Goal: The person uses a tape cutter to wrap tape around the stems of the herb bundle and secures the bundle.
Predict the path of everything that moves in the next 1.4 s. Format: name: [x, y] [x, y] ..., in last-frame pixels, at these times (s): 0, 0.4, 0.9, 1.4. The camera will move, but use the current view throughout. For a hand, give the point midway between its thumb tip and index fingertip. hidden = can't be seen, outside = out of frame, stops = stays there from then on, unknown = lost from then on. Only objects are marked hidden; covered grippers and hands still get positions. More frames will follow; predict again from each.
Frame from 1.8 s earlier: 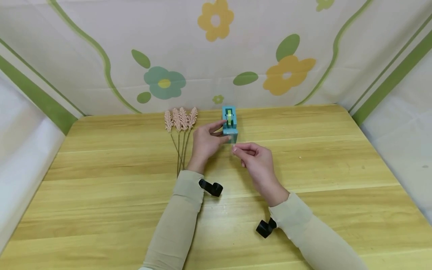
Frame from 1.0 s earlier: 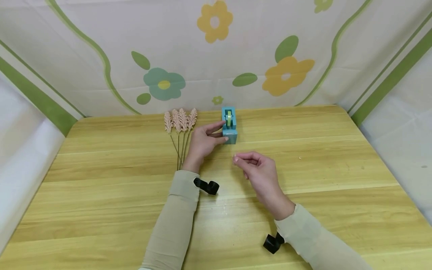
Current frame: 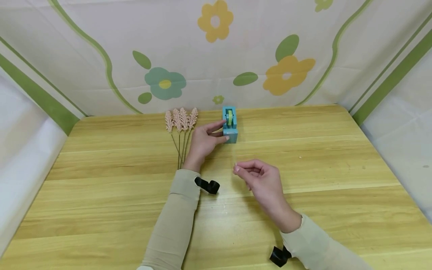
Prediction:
right hand: [235, 168] [236, 175] [238, 181] [239, 186]

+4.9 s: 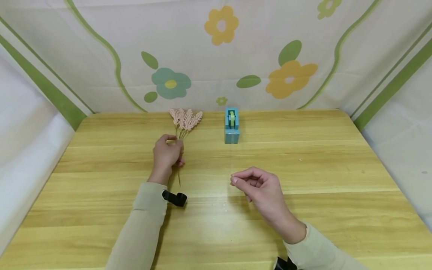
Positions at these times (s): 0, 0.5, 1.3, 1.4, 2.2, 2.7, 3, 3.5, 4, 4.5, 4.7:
bundle of pale pink herb sprigs: [181, 137] [181, 137] [184, 136] [185, 135] [189, 137] [192, 137] [185, 138] [185, 164] [233, 166] [266, 163] [267, 162]
strip of clear tape: [232, 155] [232, 155] [232, 155] [232, 156] [238, 147] [238, 146] [241, 141] [242, 138] stops
left hand: [177, 140] [180, 143] [181, 146] [180, 149] [178, 150] [178, 154] [165, 155] [154, 175] [207, 171] [239, 165] [238, 164]
right hand: [233, 181] [233, 180] [233, 180] [233, 180] [242, 163] [243, 161] [248, 154] [249, 151] stops

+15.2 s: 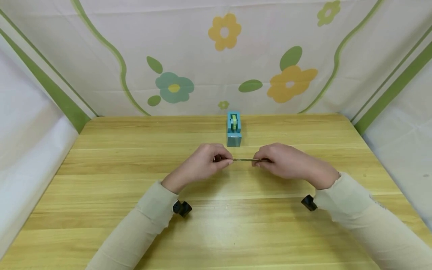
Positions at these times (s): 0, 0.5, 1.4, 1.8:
right hand: [255, 166] [256, 165] [255, 157] unknown

